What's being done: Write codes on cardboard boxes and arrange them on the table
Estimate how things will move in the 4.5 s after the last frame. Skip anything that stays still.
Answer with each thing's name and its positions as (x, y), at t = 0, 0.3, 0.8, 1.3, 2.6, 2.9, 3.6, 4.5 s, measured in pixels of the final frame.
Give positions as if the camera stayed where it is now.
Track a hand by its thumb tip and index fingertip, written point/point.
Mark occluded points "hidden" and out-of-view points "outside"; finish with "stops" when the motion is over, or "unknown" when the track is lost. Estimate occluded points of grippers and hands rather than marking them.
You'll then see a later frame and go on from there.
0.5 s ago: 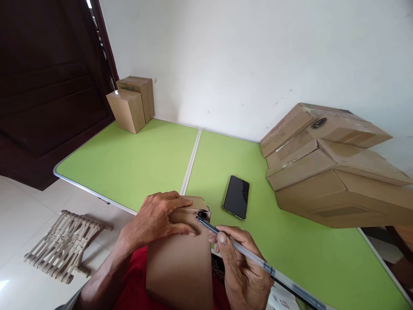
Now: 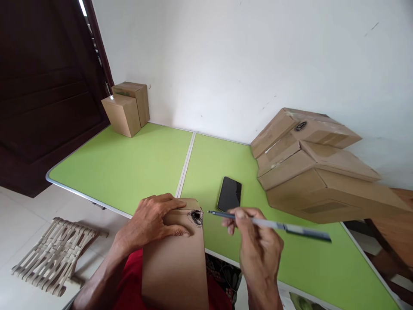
cardboard box with a torn corner: (176, 257) (177, 251) (179, 250) (177, 265) (166, 267) (178, 264) (177, 266) (126, 213)
black and clear pen: (268, 224) (204, 178) (208, 187) stops
black smartphone: (229, 195) (229, 195) (231, 191) (229, 191) (208, 250) (250, 229) (234, 216) (236, 218)
left hand: (185, 230)/(188, 206) (185, 229)/(187, 207) (185, 229)/(189, 209) (189, 231)/(188, 206) (187, 225)/(186, 207) (187, 228)/(186, 205) (181, 214)/(178, 196) (87, 189)/(115, 178)
right hand: (238, 208)/(230, 214) (197, 180)/(202, 189) (216, 194)/(232, 196) (221, 196)/(227, 200) (243, 264)/(192, 254) (275, 242)/(232, 231) (240, 220)/(241, 228) (146, 231)/(154, 201)

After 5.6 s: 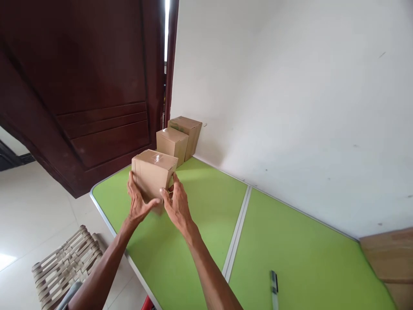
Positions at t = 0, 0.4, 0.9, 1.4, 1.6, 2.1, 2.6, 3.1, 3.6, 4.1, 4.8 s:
cardboard box with a torn corner: (154, 177) (153, 165) (159, 154) stops
left hand: (160, 196)/(129, 171) (165, 190)/(132, 169) (168, 174)/(145, 154) (173, 199)/(149, 180) (203, 230)/(175, 195) outside unknown
right hand: (162, 188)/(170, 173) (162, 189)/(165, 170) (178, 218)/(173, 216) unknown

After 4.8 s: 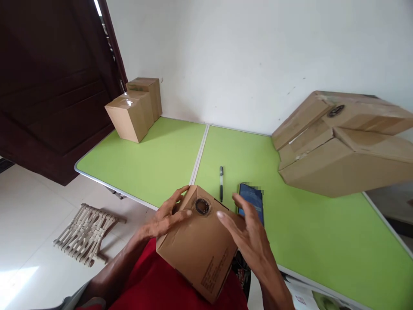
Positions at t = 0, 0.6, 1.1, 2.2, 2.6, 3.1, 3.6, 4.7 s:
black and clear pen: (221, 183) (221, 183) (222, 182) (227, 217) (243, 204) (219, 167) (217, 173) (217, 173)
black smartphone: (252, 203) (252, 203) (252, 203) (252, 203) (252, 203) (252, 203) (251, 203) (229, 217)
flat cardboard box with printed text: (199, 243) (190, 242) (194, 241) (201, 243) (201, 243) (203, 237) (203, 238) (197, 246)
left hand: (192, 210)/(190, 186) (189, 207)/(190, 185) (187, 225)/(177, 182) (194, 232)/(187, 188) stops
right hand: (219, 210)/(231, 195) (198, 207)/(202, 203) (219, 187)/(225, 192) (203, 211)/(199, 209) (222, 201)/(221, 208) (213, 168)/(217, 170) (239, 197)/(257, 200) (240, 219)/(224, 211)

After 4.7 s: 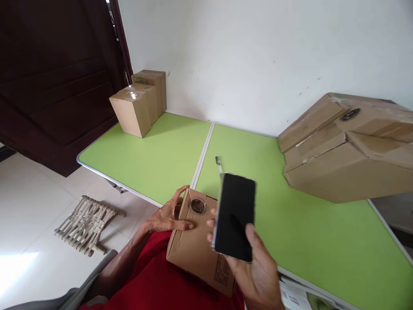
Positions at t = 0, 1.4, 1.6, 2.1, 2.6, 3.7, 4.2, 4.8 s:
black smartphone: (235, 217) (263, 205) (257, 206) (252, 209) stops
flat cardboard box with printed text: (199, 243) (204, 239) (204, 239) (205, 239) (198, 237) (123, 134) (124, 126) (127, 121)
left hand: (194, 229)/(188, 184) (193, 225)/(187, 184) (193, 225)/(187, 184) (193, 225)/(186, 183) (178, 196)/(188, 186) (133, 147)/(106, 142) (130, 137)/(117, 134) (169, 149)/(147, 139)
right hand: (246, 219)/(228, 210) (270, 197)/(256, 198) (261, 201)/(253, 202) (261, 212)/(257, 214) (220, 242)/(238, 217) (135, 151)/(143, 138) (181, 174)/(180, 167) unknown

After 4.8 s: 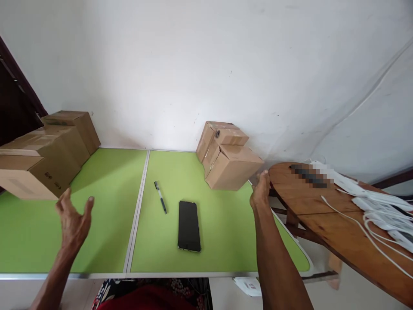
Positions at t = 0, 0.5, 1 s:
worn cardboard box with a hole: (234, 167) (227, 171) (249, 198)
left hand: (98, 195)/(70, 189) (205, 155)/(199, 152) (217, 168)/(222, 173)

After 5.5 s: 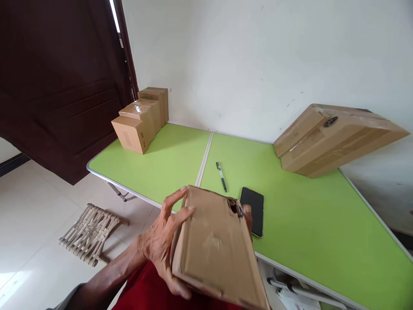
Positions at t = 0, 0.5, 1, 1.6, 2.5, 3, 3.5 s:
black and clear pen: (221, 177) (221, 177) (221, 177) (221, 177) (287, 209) (294, 274) (344, 262)
worn cardboard box with a hole: (216, 245) (199, 267) (190, 266) (198, 264) (206, 257) (209, 268) (205, 266)
left hand: outside/(190, 214) (192, 249)/(212, 213) (181, 231)/(196, 220) (219, 238)/(208, 228) (208, 235)/(219, 224) (211, 236)/(220, 227) (207, 236)/(217, 226)

